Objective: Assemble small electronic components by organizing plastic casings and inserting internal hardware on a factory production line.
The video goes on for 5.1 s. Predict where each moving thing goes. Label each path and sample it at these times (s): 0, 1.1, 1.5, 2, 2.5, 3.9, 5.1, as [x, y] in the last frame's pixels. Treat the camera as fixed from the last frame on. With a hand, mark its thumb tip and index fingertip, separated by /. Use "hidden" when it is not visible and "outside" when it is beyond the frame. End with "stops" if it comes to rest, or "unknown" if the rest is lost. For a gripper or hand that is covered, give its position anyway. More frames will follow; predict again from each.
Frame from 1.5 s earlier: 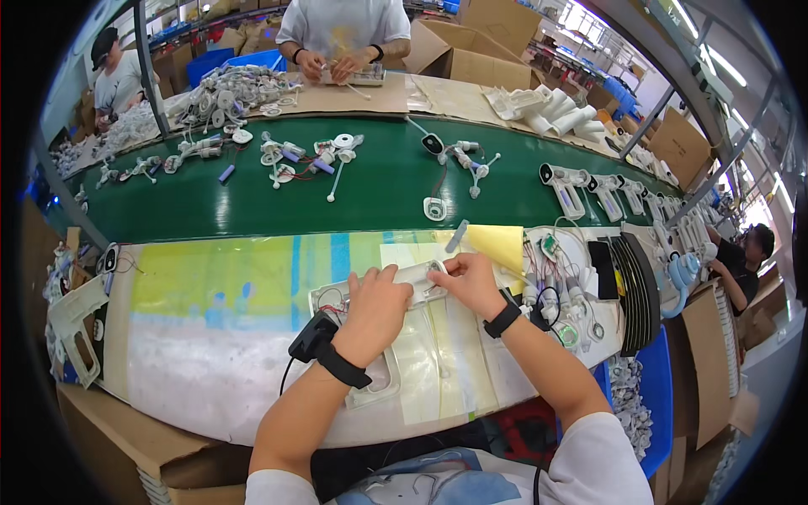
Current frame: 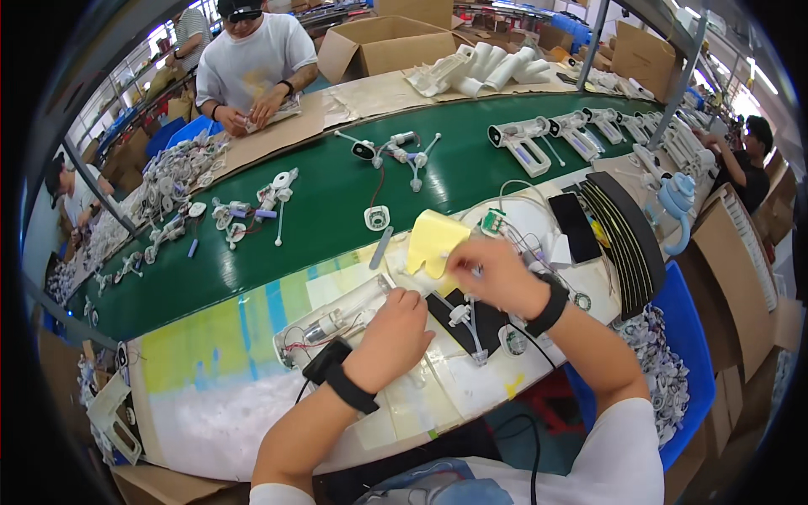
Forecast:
white plastic gun casing with motor: [347, 331] [339, 365] stops
black foam sheet with yellow backing: [448, 278] [425, 270] [245, 323] [222, 315] [209, 323] [215, 334] [227, 329]
small black foam pad: hidden hidden hidden [225, 287] [332, 283] hidden [315, 324]
small black foam pad: hidden hidden hidden hidden hidden [211, 346] [322, 387]
left hand: [427, 334]/[425, 306] [448, 304]/[440, 284] [266, 344]/[250, 314] [218, 329]/[215, 308] [200, 332]/[198, 312] [222, 359]/[208, 329] [199, 330]/[170, 319]
right hand: [455, 275]/[449, 259] [501, 261]/[499, 249] [269, 328]/[255, 293] [233, 277]/[227, 258] [336, 290]/[332, 280] [223, 352]/[211, 337] [317, 391]/[319, 382]

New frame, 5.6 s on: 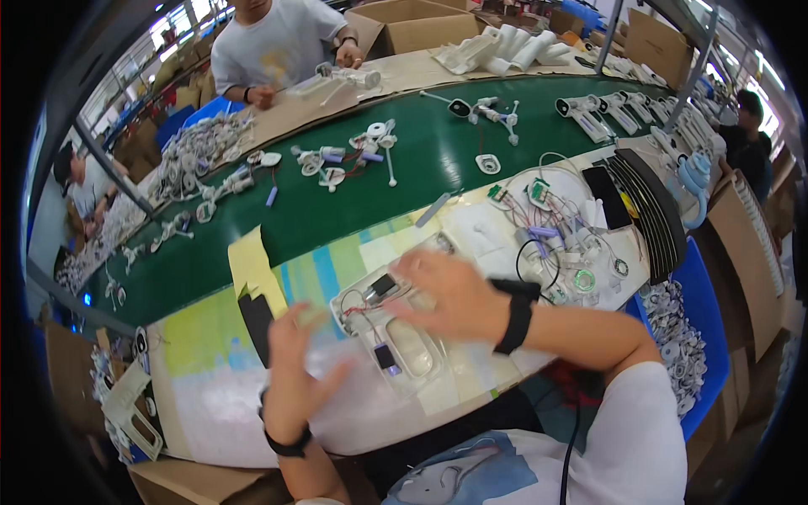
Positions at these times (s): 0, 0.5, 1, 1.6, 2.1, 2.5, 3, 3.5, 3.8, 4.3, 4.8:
white plastic gun casing with motor: [394, 318] [387, 304] [327, 245] [437, 78] [537, 123] stops
small black foam pad: [383, 285] [383, 285] [305, 228] [414, 61] [472, 76] [505, 88] [534, 100] [534, 100] [534, 100] hidden hidden
wired motor assembly with black faceplate: [481, 109] [481, 109] [486, 105] [572, 57] [722, 103] [703, 184] [636, 121] [530, 214] [457, 246] [435, 254] hidden
small white nozzle with tube: hidden hidden hidden [523, 98] [523, 98] [523, 98] [523, 98] [523, 98] [523, 98] [535, 109] [558, 60]
left hand: [345, 364]/[322, 317] [416, 395]/[413, 379] [352, 353]/[352, 350] [428, 157]/[428, 135] [546, 166]/[538, 159] [545, 156]/[537, 151] [606, 118]/[607, 126] [537, 228]/[538, 201] [473, 263]/[464, 232] [447, 249]/[420, 202] [474, 229]/[454, 195]
right hand: [392, 307]/[395, 272] [528, 106]/[531, 105] [492, 121]/[497, 108] [575, 48]/[569, 52] [725, 92]/[718, 103] [720, 198]/[702, 190] [651, 116]/[635, 115] [575, 229]/[555, 187] [542, 80]/[541, 81] [548, 110]/[549, 107] [549, 67]/[549, 57]

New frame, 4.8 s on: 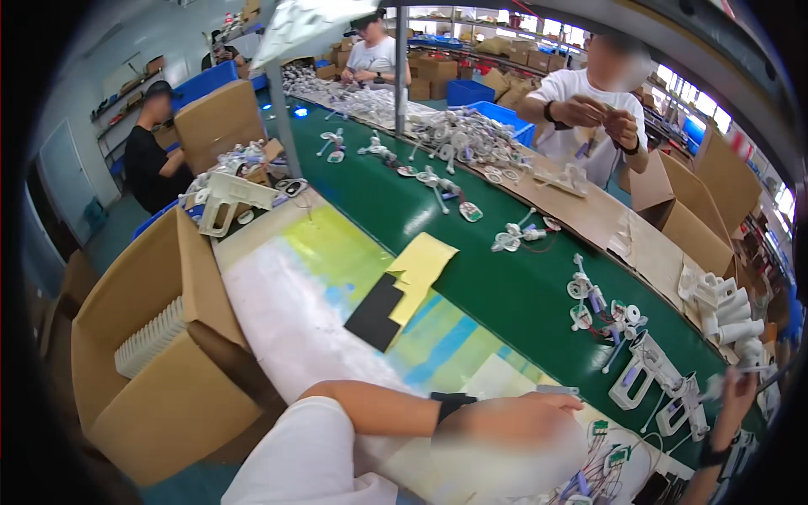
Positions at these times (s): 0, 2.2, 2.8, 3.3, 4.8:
white plastic gun casing: [234, 199] [292, 145] [442, 397] stops
bunch of wired motors and purple batteries: [603, 313] [603, 313] [603, 313] [619, 319] [587, 470]
left hand: [559, 438]/[580, 404] [253, 147]/[259, 125] [428, 337]/[451, 319] [608, 347]/[615, 338] [551, 392]/[567, 366]
right hand: [730, 375]/[739, 365] [714, 426]/[726, 415] [653, 317]/[656, 315] [638, 330]/[641, 326] outside/[653, 486]

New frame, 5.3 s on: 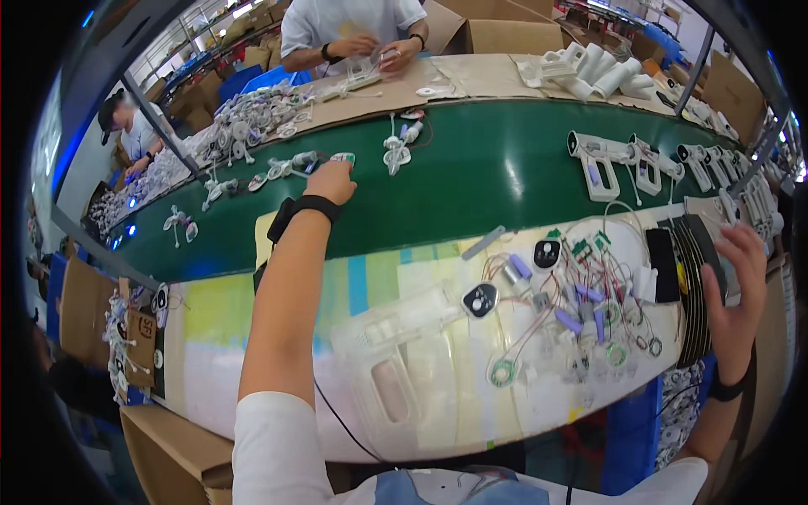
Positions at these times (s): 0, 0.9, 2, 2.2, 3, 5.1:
white plastic gun casing: [389, 351] [389, 351] [389, 351] [389, 351] [378, 334] [385, 321]
wired motor assembly with battery and tube: [403, 139] [481, 155] [323, 316] [316, 330] [345, 304] [335, 306]
left hand: [352, 187]/[347, 175] [449, 154]/[447, 131] [319, 304]/[316, 273] [320, 356]/[314, 313] [343, 366]/[322, 324] [355, 356]/[359, 356]
right hand: [718, 272]/[724, 249] [578, 208]/[574, 193] [368, 287]/[366, 276] [377, 371]/[376, 357] [388, 387]/[371, 365] [378, 389]/[374, 375]

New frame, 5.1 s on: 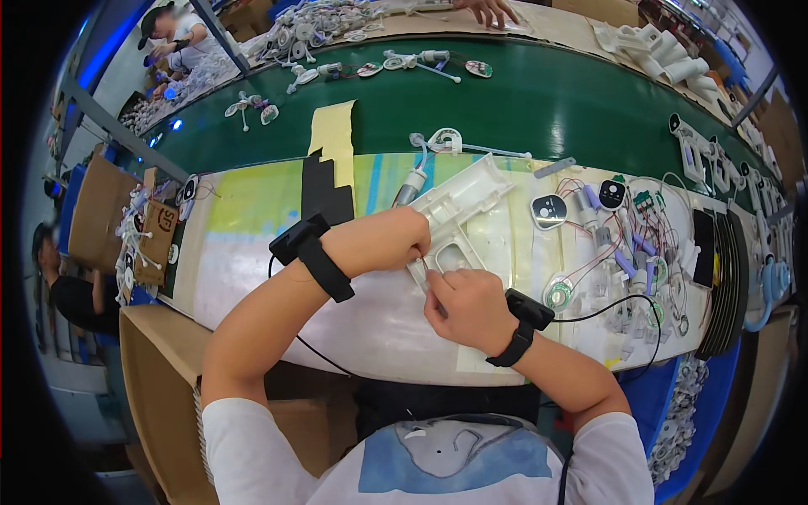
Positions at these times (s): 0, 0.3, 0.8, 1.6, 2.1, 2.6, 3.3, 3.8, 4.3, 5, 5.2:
white plastic gun casing: [452, 221] [456, 223] [421, 263] [398, 245] [396, 239] [402, 260] [399, 256] [401, 250] [377, 261] [388, 262] [399, 263]
wired motor assembly with battery and tube: [412, 187] [413, 182] [397, 174] [396, 183] [420, 195] [402, 204] [396, 204] [400, 199] [395, 209] [392, 212] [409, 213]
left hand: [411, 255]/[414, 256] [412, 248]/[416, 245] [418, 240]/[410, 209] [445, 256]/[419, 210] [437, 255]/[415, 213] [431, 256]/[405, 220] [427, 258]/[418, 241] [428, 254]/[419, 238] [419, 266]/[409, 254] [418, 267]/[415, 246] [399, 226]/[398, 201]
right hand: [432, 294]/[432, 276] [432, 292]/[430, 275] [445, 166]/[444, 153] [422, 135]/[417, 129] [517, 181]/[506, 161] [449, 200]/[438, 194] [455, 213]/[452, 217] [460, 144]/[458, 142] [457, 208]/[459, 199] [458, 237]/[439, 226] [455, 233]/[443, 225]

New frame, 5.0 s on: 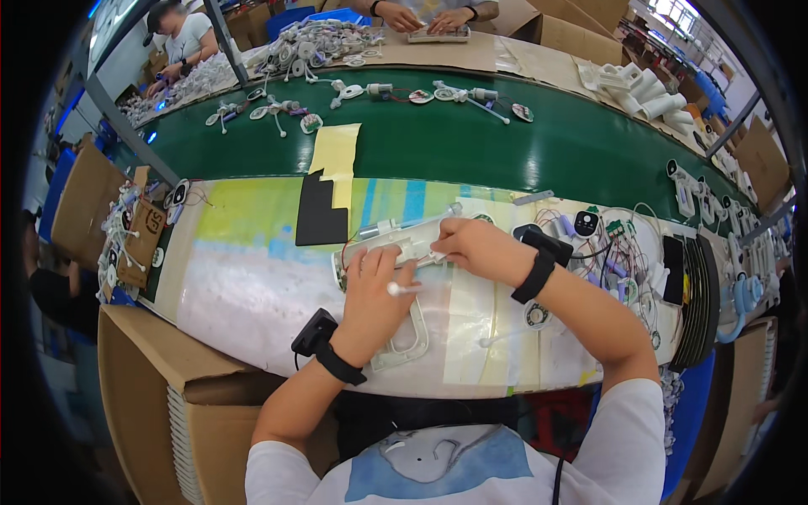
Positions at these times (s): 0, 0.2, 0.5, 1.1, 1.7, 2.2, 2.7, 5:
white plastic gun casing: [401, 275] [402, 278] [391, 276] [402, 271] [395, 263] [390, 266] [393, 257] [617, 161]
wired motor assembly with battery and tube: [391, 234] [407, 235] [396, 235] [401, 248] [387, 249] [385, 250] [389, 249] [619, 153]
left hand: [414, 285]/[412, 266] [398, 247]/[399, 223] [383, 228]/[387, 213] [391, 274]/[390, 242] [442, 281]/[437, 241] [444, 286]/[441, 241] [441, 284]/[436, 239] [215, 423]/[194, 391]
right hand: [451, 259]/[434, 248] [448, 256]/[437, 248] [449, 259]/[448, 259] [472, 228]/[476, 201] [435, 188]/[447, 183] [430, 203]/[431, 191] [454, 216]/[465, 202] [623, 169]/[634, 158]

